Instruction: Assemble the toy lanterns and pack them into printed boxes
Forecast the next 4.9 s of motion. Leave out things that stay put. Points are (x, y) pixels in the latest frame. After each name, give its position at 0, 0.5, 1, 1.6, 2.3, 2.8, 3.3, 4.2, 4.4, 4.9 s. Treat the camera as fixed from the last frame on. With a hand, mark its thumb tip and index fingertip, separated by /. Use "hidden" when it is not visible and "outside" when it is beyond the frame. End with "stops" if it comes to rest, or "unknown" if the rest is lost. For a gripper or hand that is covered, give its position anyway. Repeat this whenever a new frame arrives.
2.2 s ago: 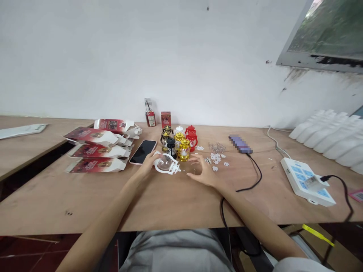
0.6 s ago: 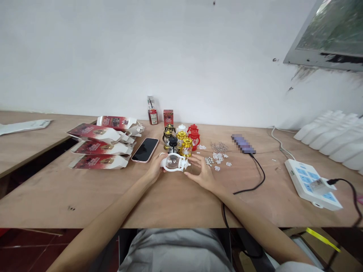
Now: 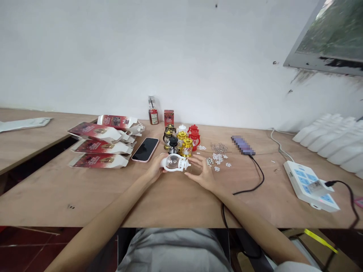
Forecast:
white toy lantern: (175, 163) (174, 163) (174, 163) (176, 161) (187, 162) (185, 167) stops
red printed box: (95, 132) (95, 132) (95, 132) (95, 132) (95, 132) (95, 132) (93, 126) (176, 114) (184, 117) (181, 109)
left hand: (170, 154)/(171, 158) (170, 154)/(169, 159) (169, 153)/(166, 158) (171, 155)/(168, 156) (185, 173)/(180, 167) (150, 168)/(156, 161) (115, 130)/(107, 120) (171, 115)/(174, 105) (181, 114)/(183, 113) (181, 113)/(179, 98)
right hand: (186, 175)/(193, 157) (186, 175)/(192, 156) (186, 176)/(189, 157) (190, 173)/(190, 158) (189, 176)/(181, 172) (187, 177)/(185, 178) (189, 180)/(185, 180) (193, 117)/(190, 110) (190, 117)/(187, 110) (187, 118)/(189, 106)

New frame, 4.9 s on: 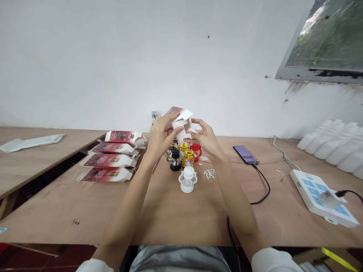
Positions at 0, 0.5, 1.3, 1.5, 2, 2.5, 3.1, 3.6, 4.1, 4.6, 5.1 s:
white toy lantern: (188, 179) (188, 179) (188, 179) (188, 179) (188, 179) (188, 179) (188, 179) (188, 179) (187, 180) (183, 175) (203, 128)
red printed box: (181, 124) (180, 123) (178, 124) (177, 123) (178, 123) (178, 123) (174, 109) (150, 135) (159, 129) (172, 129) (182, 137)
left hand: (181, 127)/(179, 115) (180, 125)/(183, 115) (185, 132)/(184, 122) (187, 134)/(182, 123) (183, 136)/(185, 120) (182, 135)/(184, 116) (181, 130)/(179, 120) (154, 133)/(144, 110) (165, 134)/(152, 117) (173, 139)/(167, 123) (185, 150)/(185, 129)
right hand: (187, 132)/(188, 121) (193, 121)/(189, 126) (186, 129)/(186, 121) (185, 130)/(188, 124) (186, 127)/(191, 122) (188, 125)/(188, 117) (184, 132)/(182, 122) (171, 158)/(170, 151) (189, 176)/(185, 169) (184, 170)/(180, 163) (221, 113)/(219, 114)

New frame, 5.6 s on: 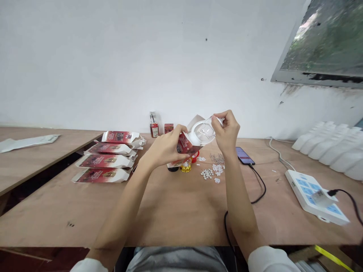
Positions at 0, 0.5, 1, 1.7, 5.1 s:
red printed box: (185, 147) (185, 147) (187, 147) (186, 149) (179, 130)
left hand: (189, 155)/(187, 135) (191, 154)/(188, 133) (190, 150)/(193, 121) (186, 150)/(186, 123) (173, 173)/(179, 170)
right hand: (214, 117)/(214, 120) (192, 126)/(195, 124) (209, 122)/(198, 123) (201, 125)/(191, 116) (217, 164)/(214, 160)

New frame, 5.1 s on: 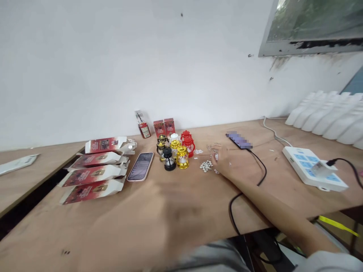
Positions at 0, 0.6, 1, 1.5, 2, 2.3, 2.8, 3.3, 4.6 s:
gold toy lantern: (182, 157) (187, 159) (193, 148) (216, 153) (208, 157) (204, 162) (199, 163) (192, 168) (193, 171)
left hand: (166, 178)/(172, 174) (183, 152)/(182, 148) (182, 151)/(179, 147) (201, 165)/(203, 164) (200, 168)/(201, 169) (195, 167)/(200, 164) (179, 168)/(180, 169) (180, 167)/(180, 165) (189, 172)/(191, 172)
right hand: (215, 155)/(211, 151) (205, 164)/(199, 159) (196, 170)/(211, 151) (204, 156)/(207, 150) (201, 161)/(205, 154) (198, 166)/(200, 158) (194, 171)/(195, 162) (189, 181)/(189, 170) (190, 178)/(192, 171)

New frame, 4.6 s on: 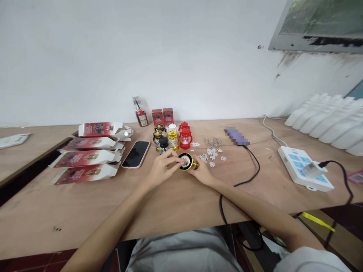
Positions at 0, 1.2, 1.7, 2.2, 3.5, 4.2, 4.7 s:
gold toy lantern: (188, 162) (208, 144) (197, 154) (198, 154) (203, 148) (193, 163) (193, 163)
left hand: (183, 163)/(186, 163) (197, 159)/(198, 161) (195, 143)/(196, 145) (197, 152)/(196, 153) (188, 150)/(189, 152) (189, 161)/(190, 162) (189, 161)/(190, 162)
right hand: (184, 169)/(187, 162) (200, 151)/(205, 146) (190, 163)/(193, 153) (190, 163)/(193, 152) (196, 155)/(199, 150) (190, 166)/(191, 160) (192, 166)/(192, 161)

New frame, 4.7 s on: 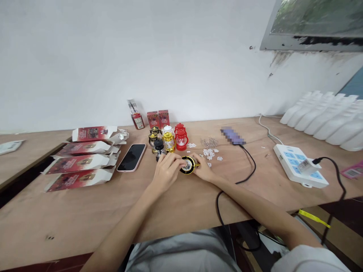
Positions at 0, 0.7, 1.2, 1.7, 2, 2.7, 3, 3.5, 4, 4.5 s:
gold toy lantern: (189, 165) (189, 163) (187, 167) (184, 167) (182, 168) (217, 142) (213, 144) (190, 163) (188, 164) (187, 166)
small white battery cover: hidden hidden hidden hidden hidden hidden hidden (175, 160) (179, 159) (182, 165)
left hand: (183, 163)/(184, 164) (183, 164)/(186, 164) (186, 167)/(181, 161) (187, 168)/(190, 159) (183, 168)/(185, 163) (209, 167)/(210, 166) (201, 168)/(201, 171) (174, 157)/(171, 156) (179, 161)/(177, 158) (179, 162)/(183, 163)
right hand: (187, 167)/(187, 162) (186, 167)/(187, 162) (190, 168)/(188, 164) (181, 177)/(181, 165) (180, 180)/(178, 163) (205, 145)/(206, 146) (200, 149)/(204, 145) (185, 172)/(186, 161) (186, 172)/(187, 164) (186, 173)/(188, 166)

